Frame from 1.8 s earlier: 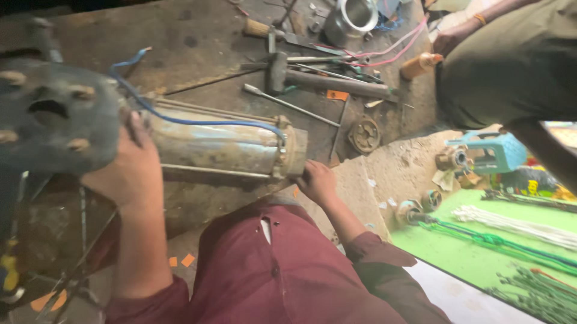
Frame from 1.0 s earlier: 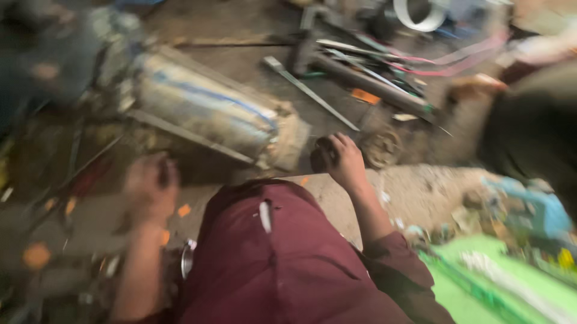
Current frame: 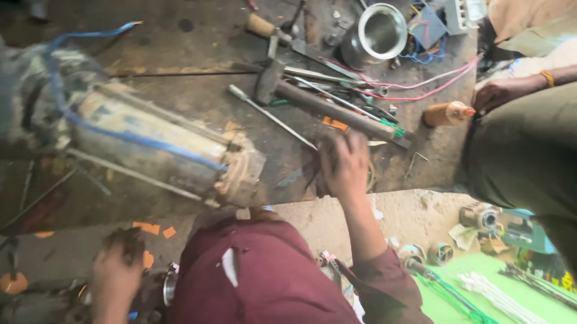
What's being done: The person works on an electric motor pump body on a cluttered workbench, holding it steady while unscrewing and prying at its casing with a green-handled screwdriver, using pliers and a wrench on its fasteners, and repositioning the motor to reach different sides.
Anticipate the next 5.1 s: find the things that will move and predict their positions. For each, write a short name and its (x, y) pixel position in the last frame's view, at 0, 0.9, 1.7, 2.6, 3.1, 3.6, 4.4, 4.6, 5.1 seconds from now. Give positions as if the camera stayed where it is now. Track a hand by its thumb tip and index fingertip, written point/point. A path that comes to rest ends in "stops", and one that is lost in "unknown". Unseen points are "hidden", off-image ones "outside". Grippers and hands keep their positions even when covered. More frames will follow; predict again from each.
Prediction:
electric motor pump with blue cable: (99, 126) (99, 126) (99, 126) (99, 126) (236, 58) (227, 31) outside outside outside
small silver open-end wrench: hidden hidden hidden (233, 106) (220, 46) outside outside outside outside
left hand: (141, 239)/(130, 232) (167, 244)/(156, 235) (128, 221)/(125, 205) (212, 143)/(230, 132) (188, 89)/(189, 72) (180, 38)/(161, 49) outside outside outside
right hand: (324, 148)/(331, 135) (377, 115)/(372, 106) (356, 198)/(349, 170) (218, 112)/(219, 114) (217, 60)/(226, 49) (227, 39)/outside outside outside outside

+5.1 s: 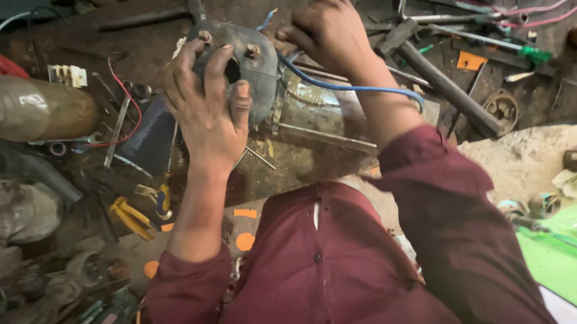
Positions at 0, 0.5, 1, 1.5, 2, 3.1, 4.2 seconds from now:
electric motor pump with blue cable: (293, 101) (299, 88) (301, 88) (310, 77) stops
small silver open-end wrench: (293, 56) (325, 104) (348, 161) (380, 172) (401, 179) (444, 131) hidden
left hand: (247, 87)/(228, 53) (249, 101)/(241, 94) (270, 85)/(271, 56) (266, 147)/(263, 137) (291, 152)/(285, 148) (292, 147)/(291, 133) (301, 164)/(311, 149)
right hand: (281, 35)/(303, 32) (339, 92)/(351, 95) (353, 145)/(369, 149) (385, 148)/(395, 153) (401, 152)/(411, 154) (451, 133)/(452, 136) (418, 116)/(423, 109)

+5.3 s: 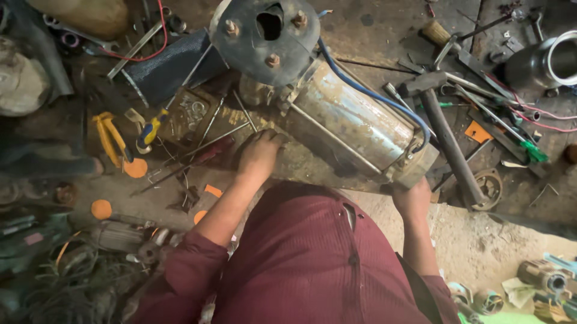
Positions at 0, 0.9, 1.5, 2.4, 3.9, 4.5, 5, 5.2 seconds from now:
green-handled screwdriver: hidden hidden hidden hidden (263, 213) (268, 248) (307, 154) (326, 66)
L-shaped steel socket wrench: (464, 83) (464, 83) (464, 83) (464, 83) (464, 83) (448, 67) (460, 76) (485, 99)
left hand: (275, 148)/(284, 139) (281, 184)/(273, 176) (253, 193)/(242, 190) (319, 191)/(316, 179) (227, 272)/(227, 258) (302, 272)/(298, 223) (341, 166)/(333, 140) (360, 82)/(355, 66)
right hand: (394, 180)/(405, 168) (394, 176)/(400, 162) (443, 179)/(445, 172) (458, 117)/(456, 104) (470, 123)/(476, 108) (465, 89)/(471, 68) (458, 83)/(465, 78) (481, 61)/(481, 64)

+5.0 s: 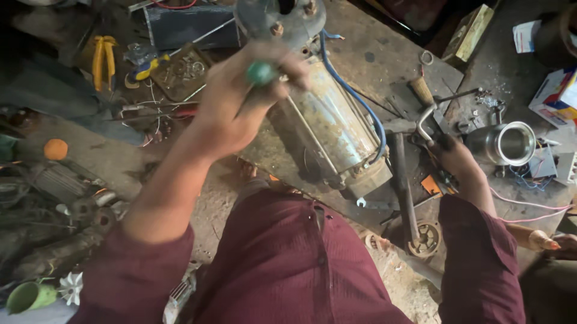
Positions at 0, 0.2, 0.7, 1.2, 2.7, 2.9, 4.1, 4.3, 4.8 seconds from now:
green-handled screwdriver: (263, 74) (304, 12) outside outside (356, 26) (355, 24) (352, 21) (350, 32) (349, 19)
L-shaped steel socket wrench: (428, 135) (441, 158) (487, 238) (517, 192) (387, 56) (405, 49) (387, 57) (377, 51) (380, 51)
left hand: (286, 91)/(290, 78) (324, 32)/(327, 28) (346, 11)/(344, 9) (356, 17)/(358, 1) (353, 49)/(368, 9) (353, 49)/(358, 20) (356, 53)/(367, 21) (349, 53)/(353, 34) (346, 48)/(353, 24)
right hand: (425, 141)/(433, 140) (446, 125)/(446, 129) (555, 217)/(531, 208) (514, 206)/(508, 198) (402, 102)/(407, 66) (414, 97)/(414, 47) (412, 90)/(394, 49) (401, 90)/(385, 58) (402, 73)/(385, 46)

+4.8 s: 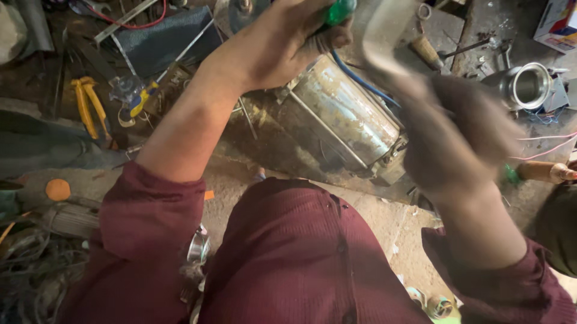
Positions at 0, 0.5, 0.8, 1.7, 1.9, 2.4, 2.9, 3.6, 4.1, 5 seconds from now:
green-handled screwdriver: (337, 15) (333, 10) (330, 7) (331, 2) (335, 2) (334, 4) (330, 8) (326, 7) (337, 2) (332, 18)
L-shaped steel socket wrench: (392, 67) (366, 69) (370, 49) (383, 41) (407, 39) (379, 37) (407, 44) (351, 32) (319, 26) (489, 123)
left hand: (339, 47)/(343, 21) (347, 43)/(342, 25) (340, 34)/(333, 20) (340, 34)/(342, 1) (345, 33)/(341, 8) (339, 35)/outside (340, 36)/(335, 15) (341, 37)/(333, 24) (330, 39)/(332, 12) (336, 40)/outside
right hand: (419, 85)/(402, 69) (413, 93)/(392, 69) (419, 82)/(404, 52) (425, 76)/(414, 49) (430, 81)/(424, 50) (412, 77)/(387, 54) (410, 74)/(376, 49) (415, 91)/(398, 52) (401, 94)/(358, 48) (482, 142)/(487, 127)

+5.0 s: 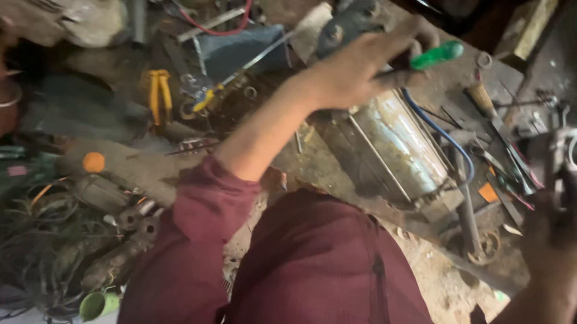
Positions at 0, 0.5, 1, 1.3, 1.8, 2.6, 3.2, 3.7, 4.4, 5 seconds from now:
green-handled screwdriver: (424, 61) (374, 55) hidden hidden hidden (382, 17) (438, 53) (430, 40) (426, 24) (438, 23)
L-shaped steel socket wrench: (552, 184) (502, 202) (479, 188) stops
long dark wrench with socket head: hidden hidden (500, 168) (500, 168) (510, 173) (562, 158) outside (575, 180) outside hidden
left hand: (423, 82)/(439, 44) (390, 82)/(388, 67) (352, 69)/(347, 77) (349, 59)/(340, 65) unknown
right hand: (540, 202)/(546, 187) (496, 210)/(500, 196) (486, 200)/(493, 195) (515, 194)/(533, 186) (499, 173)/(502, 158) outside/(527, 177) (542, 214)/(521, 193) (522, 214)/(507, 195) (511, 132)/(544, 92) (562, 90)/(567, 34)

